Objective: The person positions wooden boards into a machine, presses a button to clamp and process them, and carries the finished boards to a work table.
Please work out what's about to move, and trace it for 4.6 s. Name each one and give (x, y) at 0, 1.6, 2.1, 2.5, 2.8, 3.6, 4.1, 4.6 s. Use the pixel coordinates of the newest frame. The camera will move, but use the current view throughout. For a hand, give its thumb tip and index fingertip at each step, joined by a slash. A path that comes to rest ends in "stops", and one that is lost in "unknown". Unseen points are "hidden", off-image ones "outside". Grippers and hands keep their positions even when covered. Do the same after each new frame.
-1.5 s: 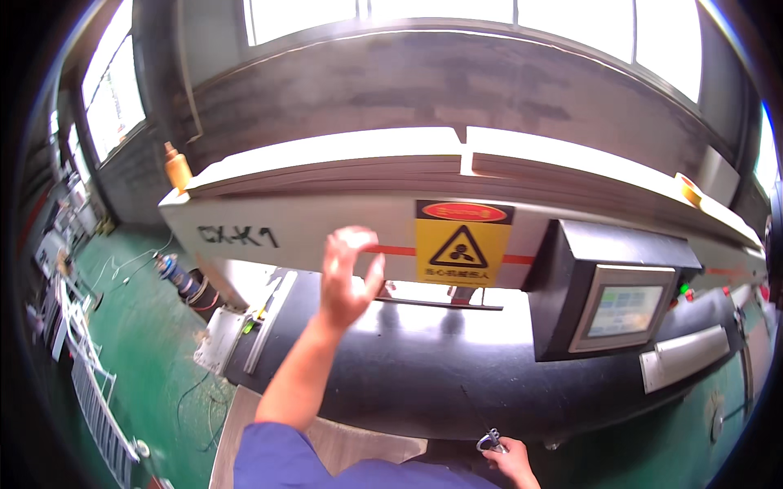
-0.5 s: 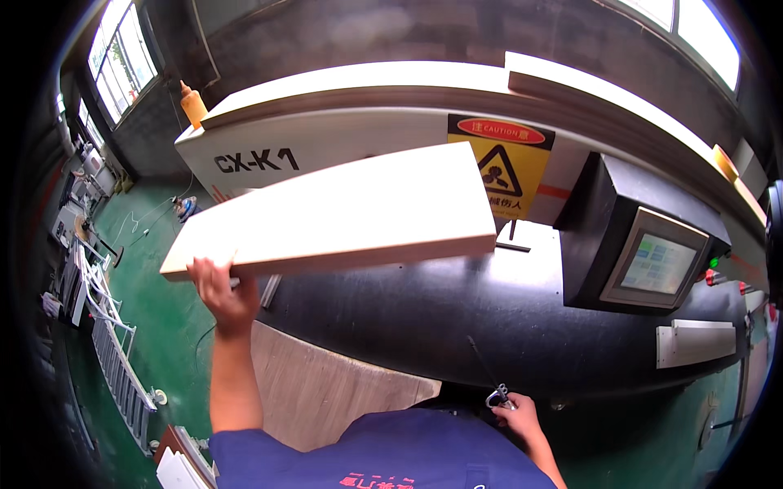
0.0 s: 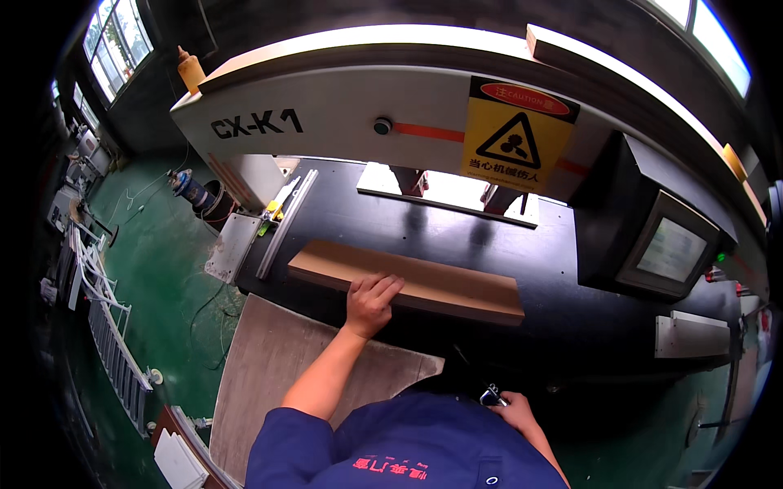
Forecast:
tan wooden board: (407, 280) (454, 224) stops
air blow gun with long black nozzle: (491, 395) (498, 387) (494, 384) (498, 381) (496, 379) (488, 376) (489, 376) (495, 380)
left hand: (385, 295)/(400, 283) (451, 244)/(453, 220) (451, 247)/(452, 228) (453, 247)/(452, 222) (457, 245)/(452, 227) (388, 174)/(383, 130) (385, 168)/(375, 130) (374, 271)/(363, 240)
right hand: (489, 408)/(497, 406) (493, 398)/(502, 399) (490, 396)/(499, 396) (493, 392)/(501, 394) (492, 390)/(499, 391) (484, 388)/(490, 389) (485, 387)/(490, 389) (491, 388)/(496, 390)

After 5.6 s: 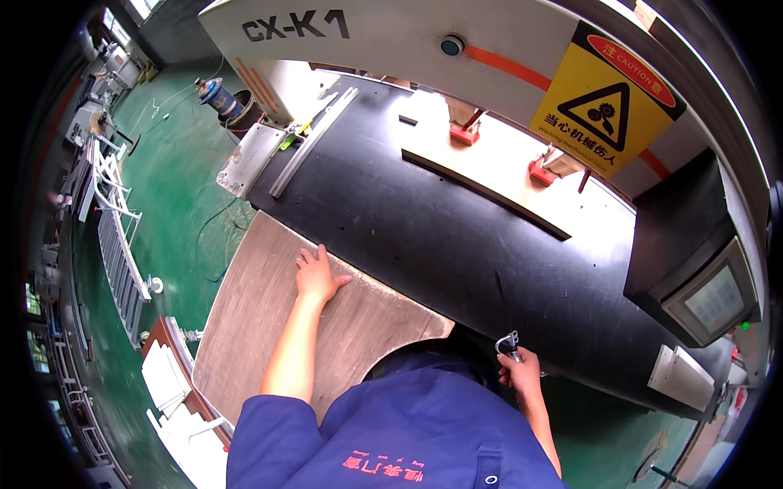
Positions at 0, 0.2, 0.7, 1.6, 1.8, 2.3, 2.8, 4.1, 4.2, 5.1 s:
air blow gun with long black nozzle: (508, 345) (507, 341) (532, 341) (545, 344) (545, 345) (546, 348) (545, 348) (546, 351) (545, 350) (540, 355)
right hand: (499, 356)/(502, 362) (501, 351)/(504, 356) (523, 355)/(525, 360) (535, 354)/(537, 361) (534, 355)/(536, 361) (535, 358)/(537, 364) (533, 359)/(536, 364) (535, 362)/(537, 369) (534, 362)/(536, 369) (530, 366)/(532, 370)

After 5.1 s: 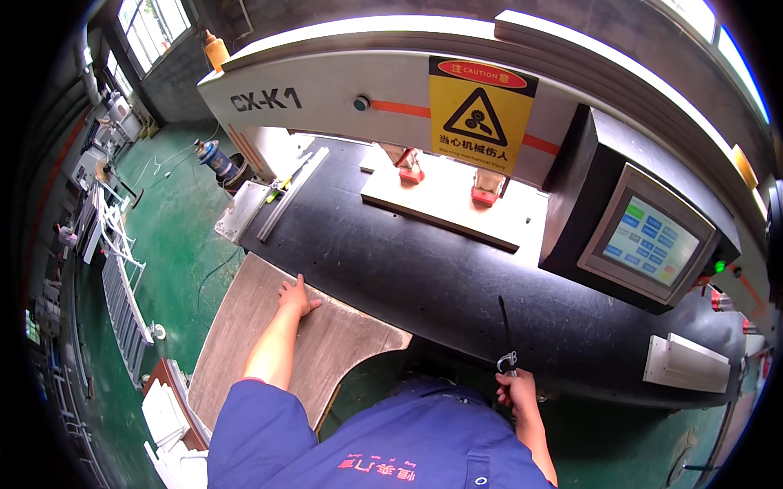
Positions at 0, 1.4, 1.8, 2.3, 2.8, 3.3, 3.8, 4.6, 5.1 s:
tan wooden board: (444, 205) (445, 206) (442, 210) (435, 258) (433, 266) (432, 267) (436, 259) (438, 213) (441, 210)
air blow gun with long black nozzle: (508, 363) (512, 387) (512, 405) (506, 384) (565, 362) (575, 352) (558, 363) (511, 373) (510, 367)
right hand: (498, 375)/(502, 379) (502, 398)/(503, 399) (500, 414)/(502, 417) (496, 391)/(498, 391) (546, 364)/(549, 367) (556, 353)/(558, 354) (538, 361)/(548, 368) (496, 374)/(506, 375) (496, 370)/(507, 373)

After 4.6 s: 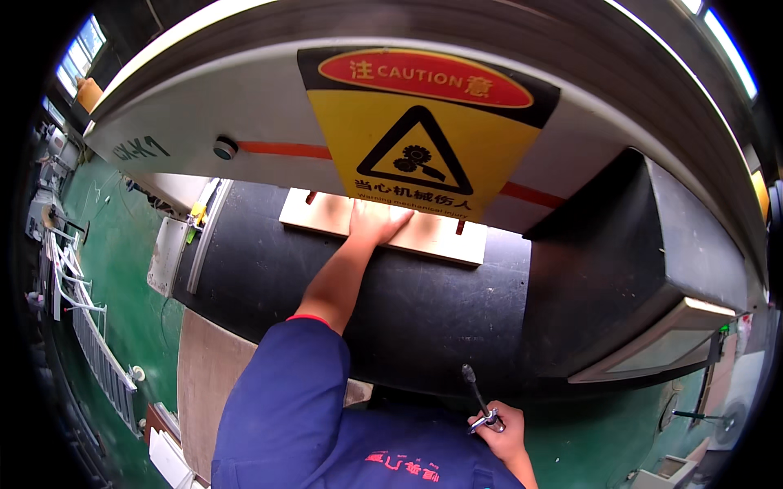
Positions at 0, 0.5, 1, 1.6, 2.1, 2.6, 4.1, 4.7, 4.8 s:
air blow gun with long black nozzle: (486, 418) (484, 409) (491, 405) (487, 404) (482, 400) (475, 394) (471, 395) stops
left hand: (411, 210)/(390, 185) (418, 203)/(399, 186) (411, 243)/(398, 224) (283, 178)/(238, 151) (279, 182)/(239, 154) (272, 295)/(253, 265) (271, 368)/(234, 350) stops
right hand: (469, 421)/(480, 421) (469, 414)/(481, 415) (477, 411)/(484, 412) (473, 412)/(476, 411) (470, 410)/(475, 408) (469, 406)/(472, 406) (465, 408)/(470, 409) stops

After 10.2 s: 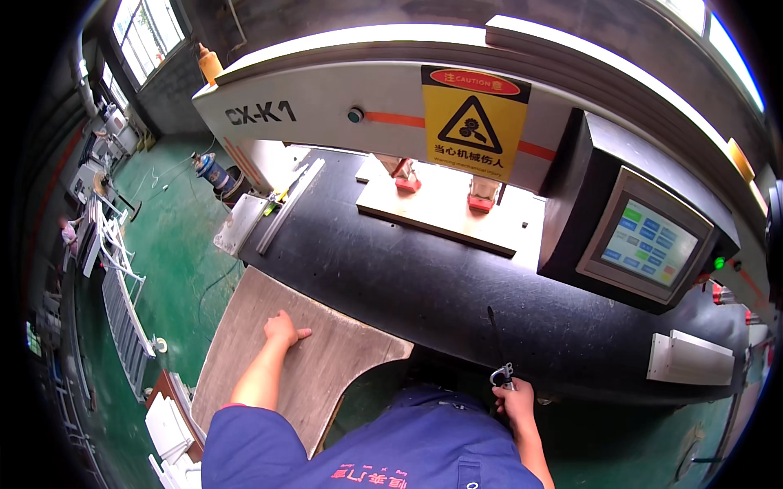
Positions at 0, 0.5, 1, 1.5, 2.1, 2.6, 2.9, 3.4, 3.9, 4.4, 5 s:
tan wooden board: (438, 214) (438, 214) (440, 219) (438, 249) (450, 314) stops
white board with drilled holes: (366, 170) (366, 170) (366, 170) (366, 170) (436, 253) (430, 250) (411, 274) (375, 297) (386, 278) (458, 217) (459, 206)
air blow gun with long black nozzle: (503, 375) (499, 367) (518, 408) (522, 396) (506, 384) (508, 389) (505, 383) (501, 375) (500, 377) (506, 382) (518, 399)
left hand: (311, 334)/(278, 316) (353, 296)/(343, 283) (446, 213)/(434, 198) (463, 249)/(442, 230) (423, 280)/(428, 235) (404, 272)/(416, 230) (394, 302)/(399, 252) (382, 328)/(343, 290) (406, 272)/(364, 265) (454, 265)/(452, 235) (463, 236)/(453, 211)
right hand: (494, 389)/(499, 392) (492, 378)/(495, 384) (506, 417)/(508, 422) (511, 406)/(513, 411) (500, 395)/(502, 401) (500, 399)/(503, 405) (498, 393)/(501, 398) (495, 387)/(498, 391) (494, 387)/(498, 391) (499, 393)/(502, 397) (509, 409)/(513, 412)

